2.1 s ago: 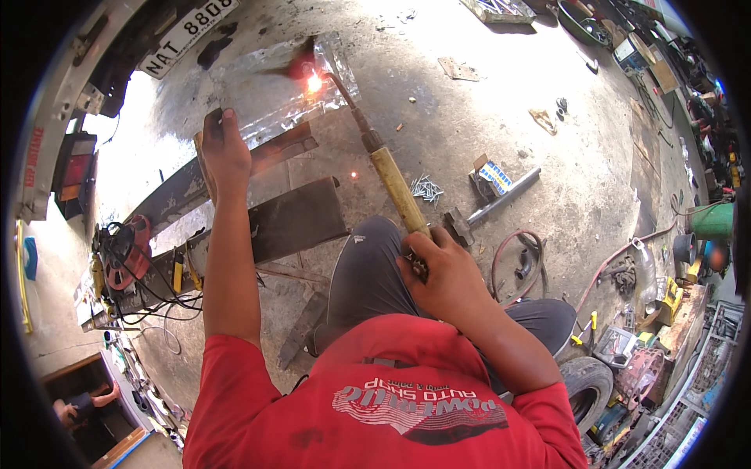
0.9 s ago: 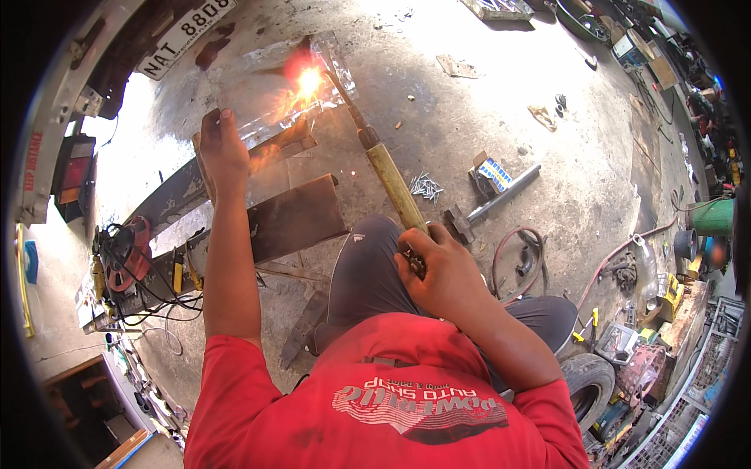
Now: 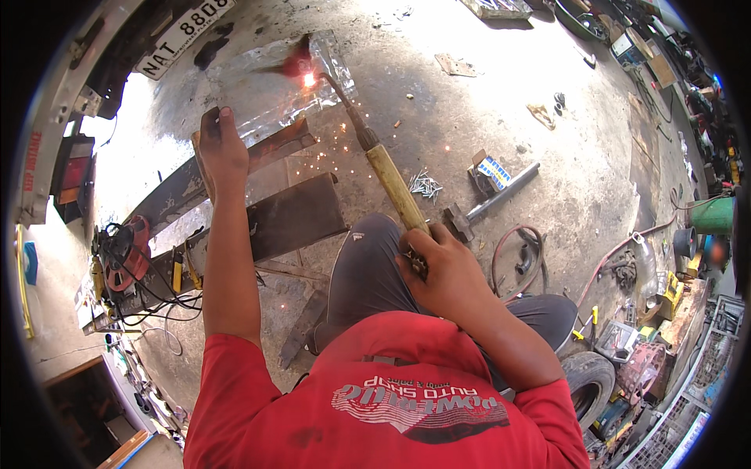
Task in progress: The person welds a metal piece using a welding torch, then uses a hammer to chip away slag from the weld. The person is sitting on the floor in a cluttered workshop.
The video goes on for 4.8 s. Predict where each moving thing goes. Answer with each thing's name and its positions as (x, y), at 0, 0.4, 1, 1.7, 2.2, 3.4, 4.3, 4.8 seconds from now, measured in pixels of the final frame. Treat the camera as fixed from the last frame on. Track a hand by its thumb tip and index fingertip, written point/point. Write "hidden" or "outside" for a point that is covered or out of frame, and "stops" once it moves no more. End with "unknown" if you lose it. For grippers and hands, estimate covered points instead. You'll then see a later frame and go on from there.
gas welding torch with yellowish handle: (380, 161) (383, 163) (382, 163) (388, 148) (377, 142) stops
right hand: (403, 261)/(409, 247) (405, 263)/(410, 250) (403, 263)/(410, 249) (409, 257)/(415, 243) (398, 246)/(405, 230) (396, 246)/(403, 231) (404, 249)/(404, 227) (409, 250)/(402, 225)

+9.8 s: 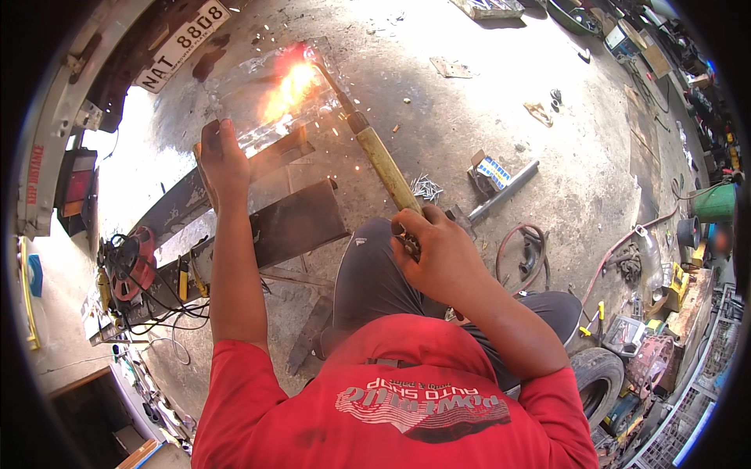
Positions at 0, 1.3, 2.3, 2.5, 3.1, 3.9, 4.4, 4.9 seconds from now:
gas welding torch with yellowish handle: (372, 143) (370, 140) (369, 138) (370, 138) (370, 139) (387, 133) (534, 120) (559, 152)
scorched sheet metal plate: (275, 95) (275, 94) (275, 95) (275, 95) (275, 96) (278, 96) (249, 73) (239, 94)
left hand: (224, 120)/(226, 123) (225, 120)/(227, 124) (227, 120)/(225, 123) (226, 120)/(224, 123) (224, 120)/(227, 125) (226, 119)/(228, 125) (175, 101)/(185, 103) (157, 93)/(162, 97)
right hand: (399, 243)/(402, 227) (396, 241)/(400, 225) (403, 243)/(403, 228) (399, 241)/(403, 228) (399, 243)/(401, 223) (404, 239)/(413, 221) (504, 213)/(513, 207) (531, 220)/(536, 220)

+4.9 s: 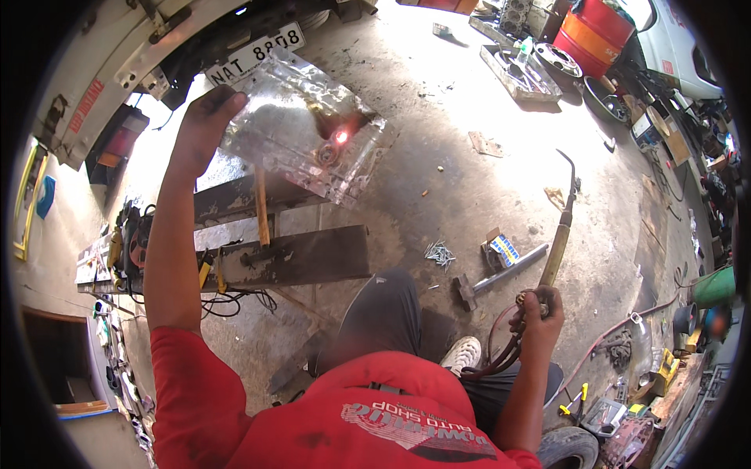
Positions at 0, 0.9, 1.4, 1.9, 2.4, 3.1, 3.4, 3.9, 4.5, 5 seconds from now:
gas welding torch with yellowish handle: (562, 237) (566, 249) (540, 196) (540, 192) (534, 187) (462, 253) (433, 287) (391, 293) (463, 255) (444, 399)
scorched sheet metal plate: (305, 127) (335, 241) (329, 246) (321, 253) (322, 261) (318, 246) stops
left hand: (240, 98)/(240, 103) (320, 183)/(310, 175) (307, 190)/(307, 183) (288, 207)/(286, 195) (286, 212)/(265, 185) (518, 306)/(471, 275) (460, 341)/(431, 297) (410, 346)/(392, 306) (497, 325)/(466, 288) (475, 415)/(472, 398)
right hand: (527, 293)/(532, 294) (537, 305)/(540, 307) (526, 261)/(529, 261) (529, 255)/(531, 257) (535, 250)/(538, 252) (492, 428)/(510, 407) (425, 439)/(438, 422) (393, 442)/(400, 428) (499, 406)/(503, 357) outside/(502, 460)

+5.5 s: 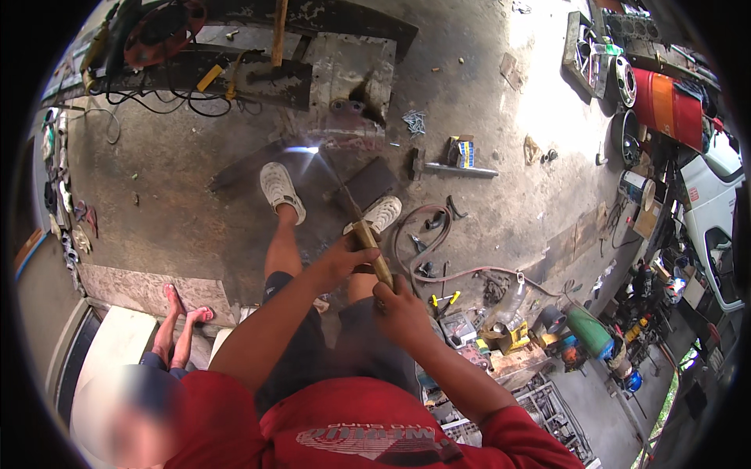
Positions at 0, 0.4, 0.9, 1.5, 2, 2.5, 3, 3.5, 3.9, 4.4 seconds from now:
gas welding torch with yellowish handle: (364, 231) (358, 236) (434, 159) (401, 165) (389, 161) (398, 169) (390, 177) (386, 167) stops
left hand: (377, 252)/(380, 238) (376, 259)/(375, 240) (452, 215)/(429, 171) (418, 210)/(415, 178) (408, 201)/(404, 175) (415, 210)/(400, 180) (406, 214)/(395, 188) (403, 202)/(397, 178) stops
right hand: (378, 304)/(381, 296) (375, 314)/(377, 301) (401, 266)/(409, 257) (379, 263)/(387, 256) (374, 259)/(381, 250) (372, 266)/(380, 259) (370, 270)/(377, 260) (368, 263)/(374, 249) stops

